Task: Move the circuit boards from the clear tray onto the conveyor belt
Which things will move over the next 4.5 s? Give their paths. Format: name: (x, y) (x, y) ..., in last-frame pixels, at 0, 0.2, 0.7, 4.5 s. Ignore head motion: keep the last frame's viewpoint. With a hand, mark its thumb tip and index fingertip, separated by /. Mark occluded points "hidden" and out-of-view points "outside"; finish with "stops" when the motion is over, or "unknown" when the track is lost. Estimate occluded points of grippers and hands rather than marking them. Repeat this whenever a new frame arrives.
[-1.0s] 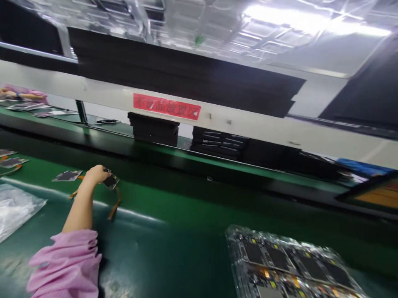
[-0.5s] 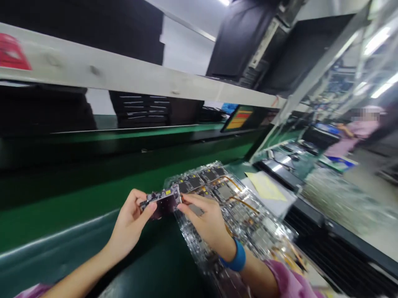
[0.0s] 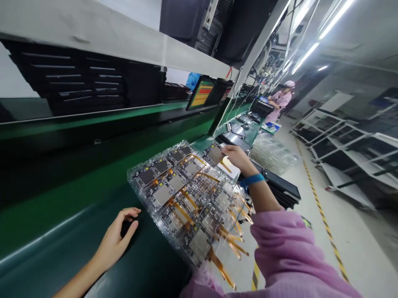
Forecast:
circuit board with orange ribbon cable: (215, 154) (205, 158) (200, 161) (192, 161)
right hand: (220, 149)/(221, 156) (212, 155)/(211, 159) (207, 158)/(207, 163) (190, 175)/(195, 171)

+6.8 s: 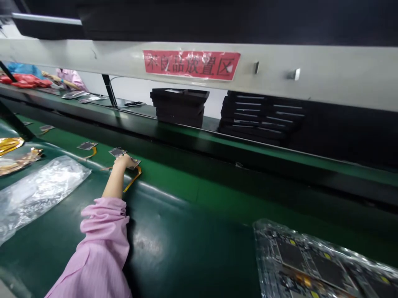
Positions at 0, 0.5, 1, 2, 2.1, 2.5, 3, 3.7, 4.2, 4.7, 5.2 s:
circuit board with orange ribbon cable: (131, 163) (163, 190) (255, 272) outside outside outside outside outside outside outside outside

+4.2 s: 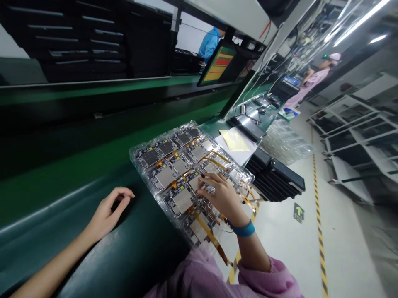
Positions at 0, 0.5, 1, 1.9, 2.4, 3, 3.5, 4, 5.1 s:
circuit board with orange ribbon cable: hidden hidden hidden (30, 176) (24, 170) (127, 158) (182, 190) (221, 168) (213, 169)
left hand: (129, 196)/(131, 194) (173, 171)/(176, 165) (177, 172)/(178, 163) (124, 159)/(126, 150) (40, 170)/outside (120, 161)/(109, 163) (170, 195)/(160, 197) (137, 178)/(134, 176) unknown
right hand: (199, 187)/(198, 180) (198, 196)/(197, 183) (206, 192)/(195, 183) (213, 189)/(201, 186) unknown

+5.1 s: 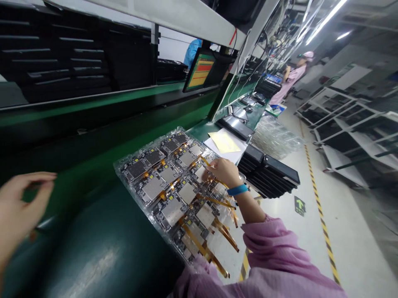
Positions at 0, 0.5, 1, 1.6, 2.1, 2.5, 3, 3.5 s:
circuit board with orange ribbon cable: hidden outside outside (165, 218) (210, 162) (214, 159) (212, 160) (209, 162)

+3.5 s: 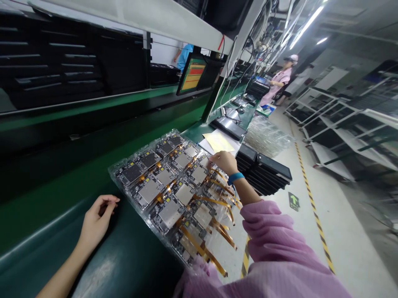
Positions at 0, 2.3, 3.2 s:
circuit board with orange ribbon cable: hidden (98, 215) (189, 244)
right hand: (211, 159)/(212, 160) (176, 209)/(170, 194) (200, 222)/(192, 212)

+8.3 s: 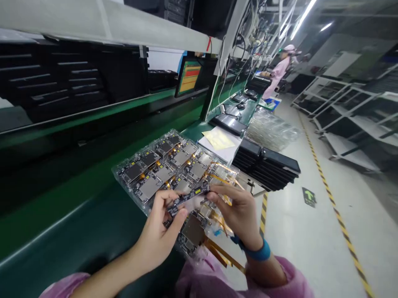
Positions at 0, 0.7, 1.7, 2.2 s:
circuit board with orange ribbon cable: (189, 201) (210, 202) (203, 208) (203, 207)
left hand: (181, 209)/(177, 196) (195, 210)/(198, 197) (193, 214)/(197, 205) (177, 204)/(183, 196)
right hand: (212, 188)/(210, 189) (217, 190)/(213, 193) (212, 197)/(209, 201) (234, 183)/(236, 185)

